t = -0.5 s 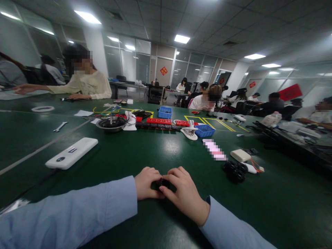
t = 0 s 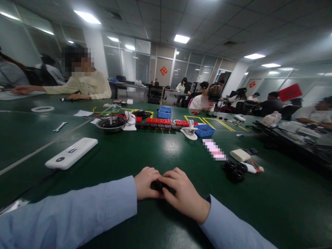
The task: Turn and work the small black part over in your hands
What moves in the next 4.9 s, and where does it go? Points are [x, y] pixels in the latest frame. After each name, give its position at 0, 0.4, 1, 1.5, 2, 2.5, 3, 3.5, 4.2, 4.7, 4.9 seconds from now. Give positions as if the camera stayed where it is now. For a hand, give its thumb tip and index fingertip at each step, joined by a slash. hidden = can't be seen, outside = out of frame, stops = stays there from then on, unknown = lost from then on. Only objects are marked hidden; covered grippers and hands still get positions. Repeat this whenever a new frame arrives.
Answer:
right hand: [164, 189]/[156, 182] [165, 191]/[153, 188] [166, 190]/[152, 187] [163, 184]/[164, 172] [163, 190]/[162, 182] [166, 192]/[159, 185] [169, 194]/[158, 191] [171, 194]/[159, 192] [159, 191]/[162, 183] [163, 188]/[158, 182] [166, 189]/[156, 182]

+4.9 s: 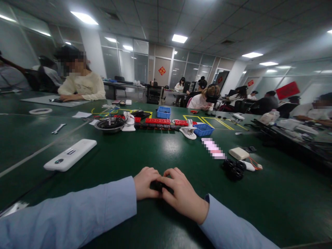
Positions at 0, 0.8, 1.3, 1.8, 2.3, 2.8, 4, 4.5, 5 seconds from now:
right hand: [165, 189]/[155, 182] [166, 190]/[155, 197] [169, 190]/[154, 191] [163, 184]/[163, 175] [163, 191]/[162, 182] [166, 191]/[158, 183] [170, 189]/[161, 200] [170, 189]/[162, 203] [165, 187]/[159, 182]

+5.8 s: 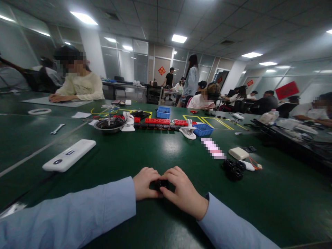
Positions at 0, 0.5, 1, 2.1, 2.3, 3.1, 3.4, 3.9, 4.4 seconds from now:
right hand: [162, 189]/[159, 182] [165, 191]/[155, 188] [168, 191]/[157, 199] [162, 186]/[164, 178] [162, 188]/[164, 182] [168, 191]/[156, 187] [169, 191]/[157, 192] [166, 188]/[160, 203] [172, 190]/[160, 187]

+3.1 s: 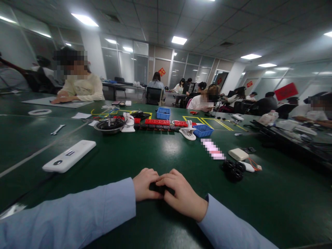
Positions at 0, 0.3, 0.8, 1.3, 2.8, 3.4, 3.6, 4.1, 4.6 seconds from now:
right hand: [168, 192]/[156, 188] [169, 192]/[157, 193] [165, 188]/[160, 204] [171, 191]/[160, 188] [165, 190]/[156, 185] [167, 192]/[157, 191] [167, 193]/[158, 197] [166, 194]/[159, 204] [163, 189]/[159, 178]

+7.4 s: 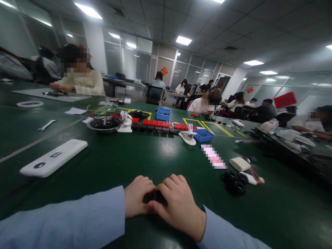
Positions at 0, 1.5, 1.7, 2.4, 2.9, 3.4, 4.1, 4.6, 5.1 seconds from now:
left hand: [159, 209]/[152, 200] [155, 210]/[154, 200] [154, 211]/[154, 199] [158, 210]/[153, 198] [157, 209]/[153, 199] [157, 210]/[156, 198] [157, 210]/[152, 201] [152, 209]/[154, 198] [154, 208]/[153, 200]
right hand: [151, 202]/[159, 195] [161, 206]/[156, 215] [161, 209]/[157, 218] [157, 200]/[161, 184] [156, 201]/[159, 194] [159, 202]/[155, 195] [165, 207]/[154, 208] [161, 205]/[155, 220] [163, 214]/[153, 222]

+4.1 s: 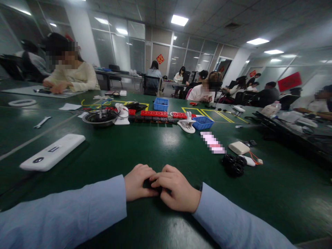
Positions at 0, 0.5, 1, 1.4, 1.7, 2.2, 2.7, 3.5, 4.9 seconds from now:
right hand: [164, 190]/[153, 191] [160, 189]/[155, 202] [161, 196]/[152, 203] [157, 189]/[154, 176] [156, 185]/[158, 174] [155, 186]/[158, 179] [159, 187]/[154, 180] [166, 190]/[152, 188] [163, 186]/[148, 178]

